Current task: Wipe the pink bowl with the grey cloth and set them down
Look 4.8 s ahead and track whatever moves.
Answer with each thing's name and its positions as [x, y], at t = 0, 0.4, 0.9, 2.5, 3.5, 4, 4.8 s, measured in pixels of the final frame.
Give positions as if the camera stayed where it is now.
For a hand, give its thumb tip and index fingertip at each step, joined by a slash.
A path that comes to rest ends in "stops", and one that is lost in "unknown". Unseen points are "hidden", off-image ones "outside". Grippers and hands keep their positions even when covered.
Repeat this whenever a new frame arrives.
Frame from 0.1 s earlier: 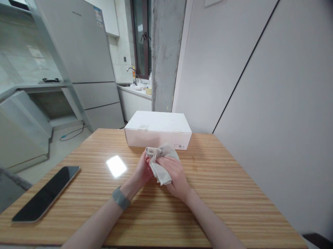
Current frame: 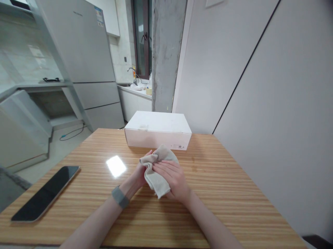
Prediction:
pink bowl: hidden [158, 166] [160, 167] hidden [159, 171] [166, 164] [167, 164]
grey cloth: [158, 170] [167, 164] [170, 165] [173, 168] [168, 179] [177, 166] [178, 165]
left hand: [153, 153]/[159, 159] [158, 152]/[165, 155] [157, 150]/[165, 156] unknown
right hand: [159, 185]/[151, 167] [162, 171]/[154, 168] [164, 175]/[158, 172] [169, 176]/[162, 174] [165, 188]/[157, 176] [175, 169]/[169, 172] [176, 167]/[170, 168]

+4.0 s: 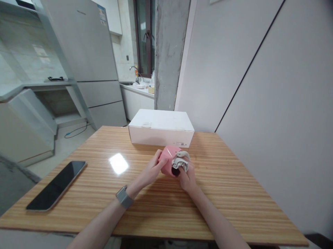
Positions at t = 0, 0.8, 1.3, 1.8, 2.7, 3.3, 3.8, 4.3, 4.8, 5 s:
pink bowl: [170, 160] [170, 160] [166, 161] [155, 153] [165, 159] [172, 163] [174, 159] [171, 162] [174, 158] [171, 163]
grey cloth: [181, 162] [181, 161] [176, 163] [183, 151] [175, 154] [184, 149] [188, 152] [182, 150] [191, 154] [185, 152]
left hand: [167, 157]/[170, 156] [169, 158]/[171, 152] [165, 154]/[163, 157] [145, 143]/[153, 144] unknown
right hand: [179, 165]/[173, 168] [179, 163]/[173, 164] [172, 166]/[167, 167] [191, 148]/[187, 145] [177, 156]/[174, 151] [184, 149]/[181, 147] [187, 152]/[185, 148] [181, 153]/[180, 148] [191, 151]/[185, 147] [185, 150]/[180, 147]

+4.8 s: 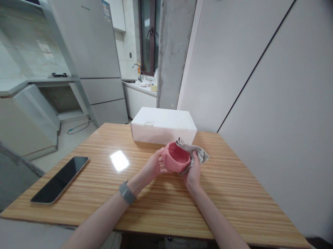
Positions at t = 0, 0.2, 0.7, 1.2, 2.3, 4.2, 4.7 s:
pink bowl: [176, 157] [173, 161] [170, 154] [171, 157] [168, 151] hidden [219, 161]
grey cloth: [194, 154] [187, 151] [187, 154] [186, 154] [175, 170] [231, 203] [230, 202]
left hand: [164, 150]/[170, 154] [166, 153]/[170, 156] [171, 159]/[163, 142] [176, 168]/[164, 143] [176, 165]/[159, 138] unknown
right hand: [194, 150]/[187, 146] [188, 149]/[182, 146] [188, 152]/[183, 147] [186, 152]/[181, 148] [179, 150]/[168, 148] [238, 193]/[235, 181] [237, 192]/[233, 181]

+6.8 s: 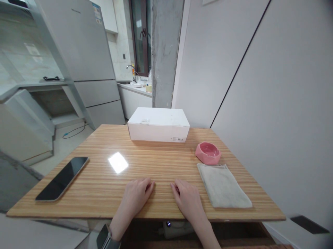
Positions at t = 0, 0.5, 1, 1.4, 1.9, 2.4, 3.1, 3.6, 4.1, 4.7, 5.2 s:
pink bowl: [208, 153] [208, 153] [208, 153] [208, 153] [208, 153] [208, 153] [211, 152] [179, 146] [129, 144] stops
grey cloth: [223, 185] [223, 185] [223, 185] [223, 185] [223, 185] [223, 185] [223, 185] [223, 185] [223, 185] [224, 185] [172, 191]
left hand: [153, 182]/[149, 189] [153, 182]/[149, 190] [153, 182]/[149, 190] [153, 182]/[149, 189] [153, 182]/[150, 189] [153, 182]/[149, 189] [225, 163]/[207, 140] [187, 151]/[175, 132] [136, 145]/[123, 135] [151, 153]/[150, 147] [159, 184]/[165, 170]
right hand: [174, 184]/[175, 191] [174, 184]/[175, 192] [174, 184]/[175, 191] [174, 184]/[175, 192] [174, 184]/[175, 192] [174, 184]/[175, 191] [178, 191]/[177, 194] [176, 185]/[176, 192] [175, 184]/[175, 192] [212, 197]/[212, 194] [183, 204]/[179, 195]

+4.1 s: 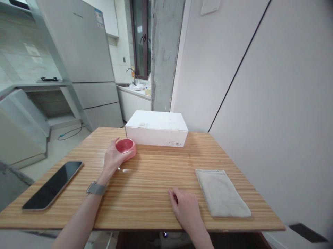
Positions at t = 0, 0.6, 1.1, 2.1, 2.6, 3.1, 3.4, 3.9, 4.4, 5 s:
grey cloth: [222, 193] [222, 193] [170, 199] [95, 196] stops
left hand: [133, 150]/[120, 139] [148, 158]/[147, 152] [155, 191]/[163, 176] [146, 189]/[146, 195] [135, 182]/[134, 189] [142, 192]/[141, 198] [142, 192]/[141, 199] [142, 192]/[141, 198] [142, 192]/[141, 198] [141, 198]/[144, 199]
right hand: [172, 191]/[172, 200] [210, 205]/[210, 201] [180, 214]/[176, 204] [181, 188]/[181, 194] [177, 190]/[179, 198] stops

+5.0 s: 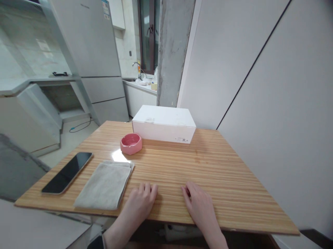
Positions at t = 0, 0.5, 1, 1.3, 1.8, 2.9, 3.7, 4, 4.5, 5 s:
pink bowl: [131, 144] [131, 144] [131, 144] [131, 144] [133, 143] hidden [166, 149] [166, 149] [167, 148] [172, 151]
grey cloth: [106, 185] [106, 185] [106, 185] [106, 185] [106, 185] [106, 185] [129, 181] [180, 188] [199, 174] [187, 140]
left hand: [148, 191]/[151, 192] [151, 193]/[152, 194] [152, 192]/[153, 195] [150, 192]/[153, 193] [142, 149]/[135, 144] unknown
right hand: [185, 188]/[187, 196] [184, 189]/[187, 196] [184, 189]/[187, 196] [184, 189]/[187, 197] [185, 188]/[187, 196] [186, 187]/[187, 196] [186, 190]/[181, 196] [200, 179]/[183, 184] [206, 167]/[202, 164] [186, 142]/[182, 140]

